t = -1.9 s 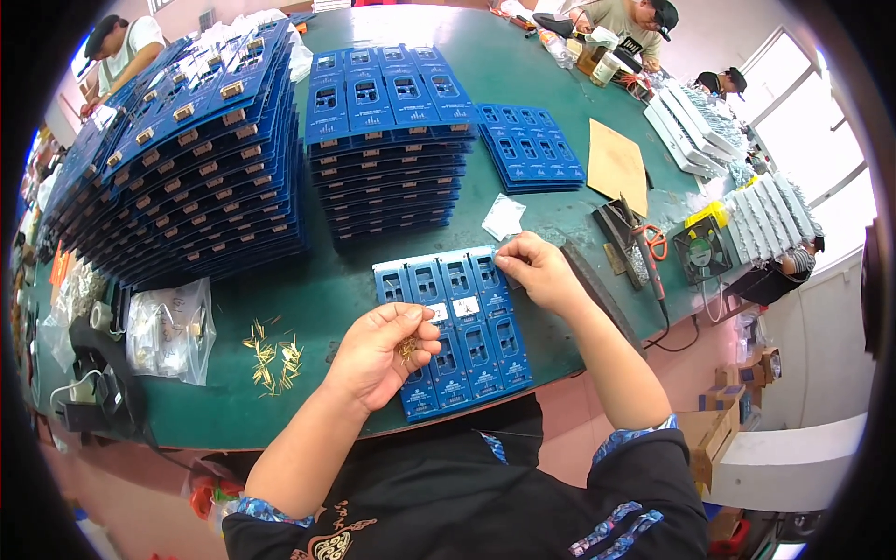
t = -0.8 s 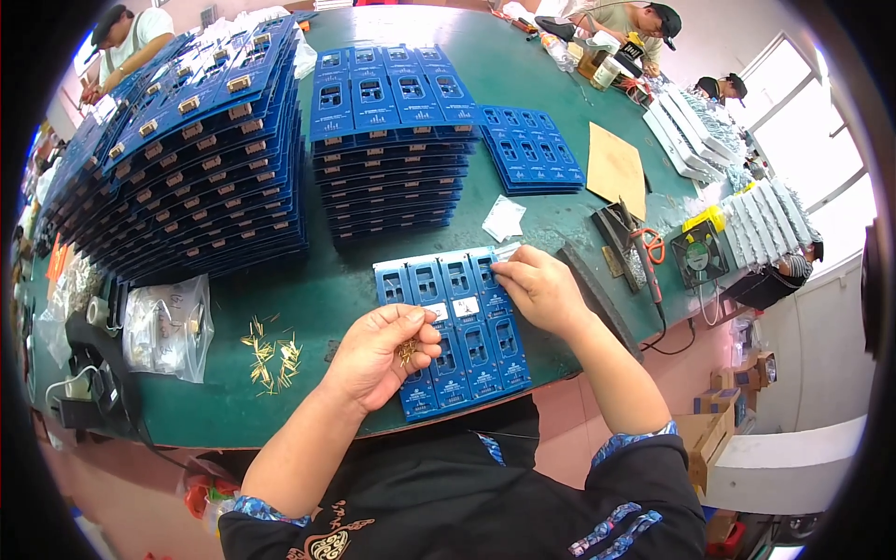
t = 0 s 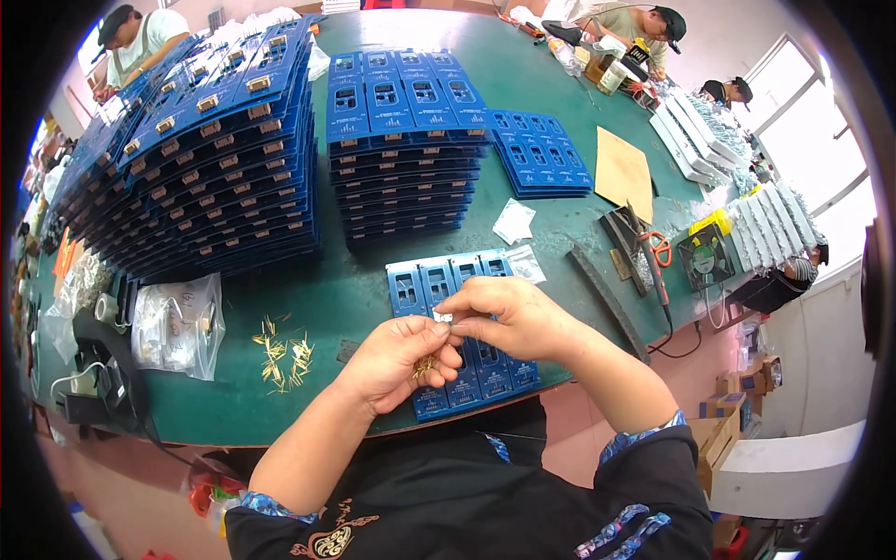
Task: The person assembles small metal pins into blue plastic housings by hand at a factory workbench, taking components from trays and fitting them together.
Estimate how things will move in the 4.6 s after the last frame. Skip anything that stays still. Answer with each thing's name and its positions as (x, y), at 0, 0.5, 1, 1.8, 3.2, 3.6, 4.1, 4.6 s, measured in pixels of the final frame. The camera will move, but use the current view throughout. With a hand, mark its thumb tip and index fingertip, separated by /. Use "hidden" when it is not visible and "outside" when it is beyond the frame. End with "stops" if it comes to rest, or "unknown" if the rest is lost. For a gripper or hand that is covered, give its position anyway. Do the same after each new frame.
left hand: (441, 325)/(452, 341) (434, 317)/(449, 317) (428, 314)/(440, 320) (420, 307)/(440, 319) (426, 308)/(439, 330) (424, 311)/(439, 325) (426, 312)/(441, 331) (429, 313)/(445, 319)
right hand: (461, 330)/(444, 309) (515, 281)/(510, 276) (505, 273)/(506, 270) (510, 286)/(503, 273) (502, 275)/(506, 272) (507, 278)/(502, 267) (454, 324)/(444, 297) (500, 306)/(496, 300)

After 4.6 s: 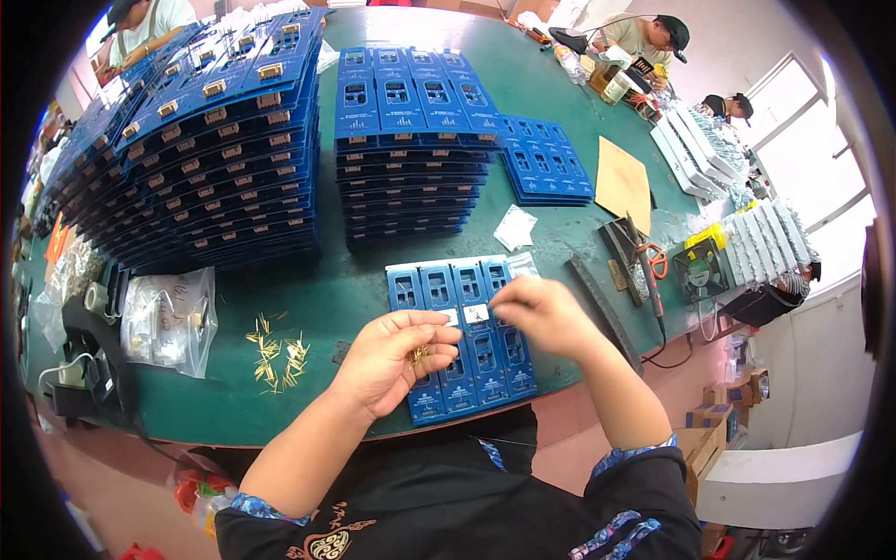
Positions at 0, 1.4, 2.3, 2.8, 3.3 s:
bunch of small brass pins: (417, 356) (417, 367) (428, 380) (421, 372) hidden
left hand: (429, 317)/(445, 323) (438, 325)/(450, 336) (452, 347)/(461, 361) (442, 334)/(452, 347) unknown
right hand: (500, 312)/(496, 306) (513, 296)/(506, 287) (501, 332)/(494, 321) (504, 285)/(504, 282) (504, 288)/(506, 286)

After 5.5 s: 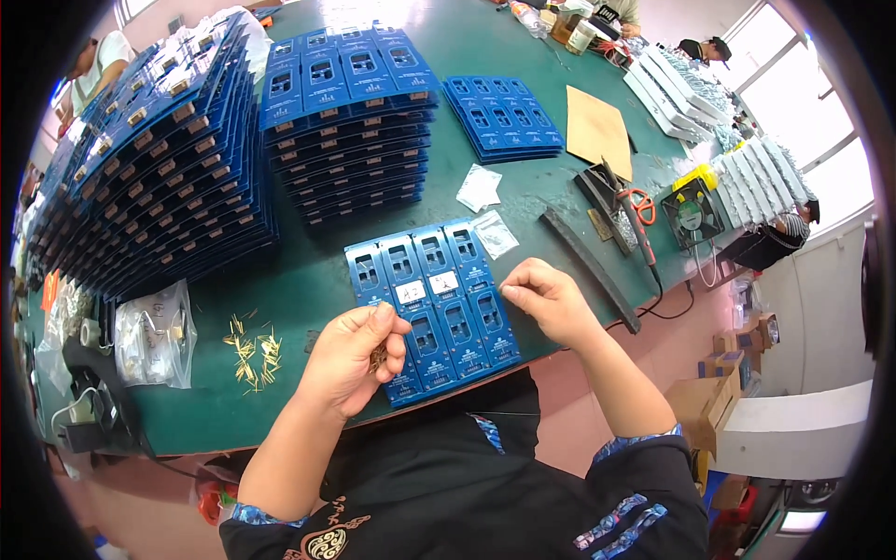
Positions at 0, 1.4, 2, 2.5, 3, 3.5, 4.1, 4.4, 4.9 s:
bunch of small brass pins: (377, 358) (397, 373) (399, 374) (400, 372) (399, 373) (423, 381) (380, 375) (383, 374) (388, 380)
left hand: (386, 305)/(401, 329) (408, 321)/(424, 344) (409, 320)/(426, 345) (407, 320)/(428, 343) (406, 318)/(429, 346) (430, 322)/(452, 353) (392, 332)/(410, 336) (396, 334)/(414, 334) (401, 342)/(418, 337)
right hand: (508, 291)/(508, 290) (510, 316)/(506, 304) (509, 323)/(503, 309) (510, 323)/(508, 309) (506, 326)/(503, 313) (456, 329)/(458, 324) (503, 311)/(506, 308) (500, 314)/(503, 310) (506, 324)/(499, 314)

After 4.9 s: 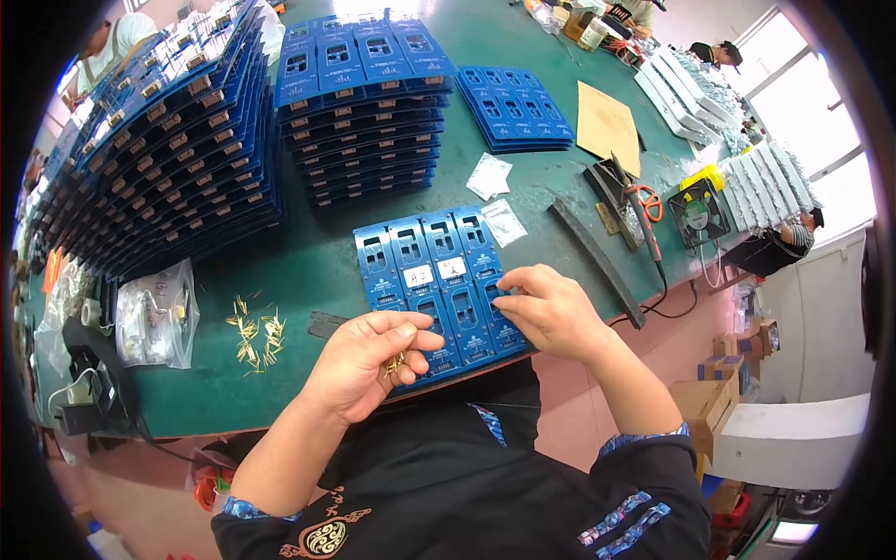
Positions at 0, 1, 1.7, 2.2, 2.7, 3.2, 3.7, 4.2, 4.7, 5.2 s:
bunch of small brass pins: (393, 364) (415, 372) (415, 364) (422, 366) (361, 340) (357, 349) (381, 363) (396, 349) (392, 341) (396, 356)
left hand: (408, 325)/(426, 321) (437, 329)/(451, 340) (434, 318)/(446, 335) (442, 320)/(453, 336) (359, 294)/(378, 303) (359, 303)/(377, 313) (392, 311)/(411, 326) (401, 296)/(421, 314) (396, 298)/(418, 304) (402, 303)/(423, 322)
right hand: (513, 313)/(507, 302) (467, 330)/(441, 317) (459, 325)/(443, 313) (461, 324)/(449, 316) (462, 324)/(458, 316) (459, 344)/(457, 337) (438, 309)/(437, 306) (429, 305)/(427, 299) (506, 281)/(508, 277) (505, 300)/(507, 295)

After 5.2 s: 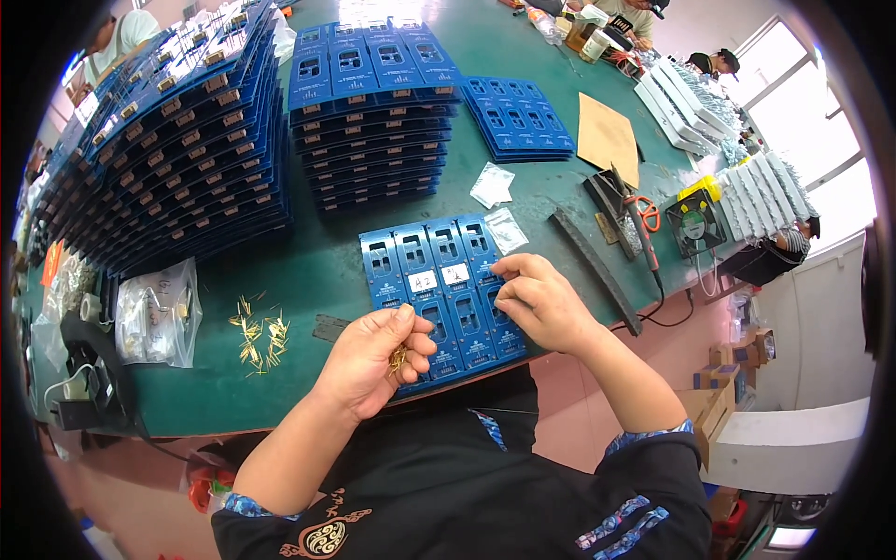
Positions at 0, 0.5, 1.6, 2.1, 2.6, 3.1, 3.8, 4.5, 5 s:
bunch of small brass pins: (398, 360) (396, 361) (421, 363) (418, 361) (407, 362) (406, 363) (409, 361) (436, 375) (429, 376)
left hand: (404, 308)/(425, 327) (405, 306)/(420, 332) (425, 304)/(443, 333) (430, 309)/(439, 328) (417, 313)/(427, 329) (416, 314)/(426, 330) (420, 314)/(429, 331) (453, 328)/(462, 347) (450, 328)/(456, 347)
right hand: (504, 306)/(507, 302) (502, 311)/(503, 304) (449, 326)/(455, 319) (460, 311)/(463, 313) (517, 313)/(520, 308) (511, 312)/(518, 309) (522, 307)/(524, 309) (479, 324)/(479, 327) (477, 333)/(468, 313)

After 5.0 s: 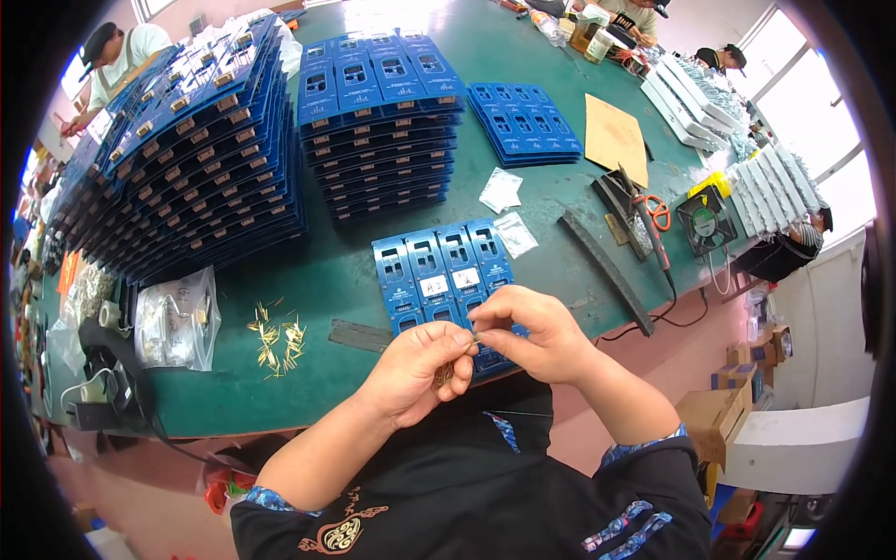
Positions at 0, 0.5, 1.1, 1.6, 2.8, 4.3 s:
bunch of small brass pins: (442, 377) (441, 375) (437, 374) (436, 374) (429, 357) (399, 343)
left hand: (462, 330)/(468, 349) (461, 331)/(467, 350) (455, 330)/(462, 348) (453, 330)/(460, 348) (436, 318)/(453, 320) (390, 299)/(412, 304)
right hand: (489, 335)/(480, 316) (511, 336)/(505, 326) (523, 314)/(527, 311) (520, 319)/(523, 314) (521, 306)/(522, 304) (526, 330)/(520, 320)

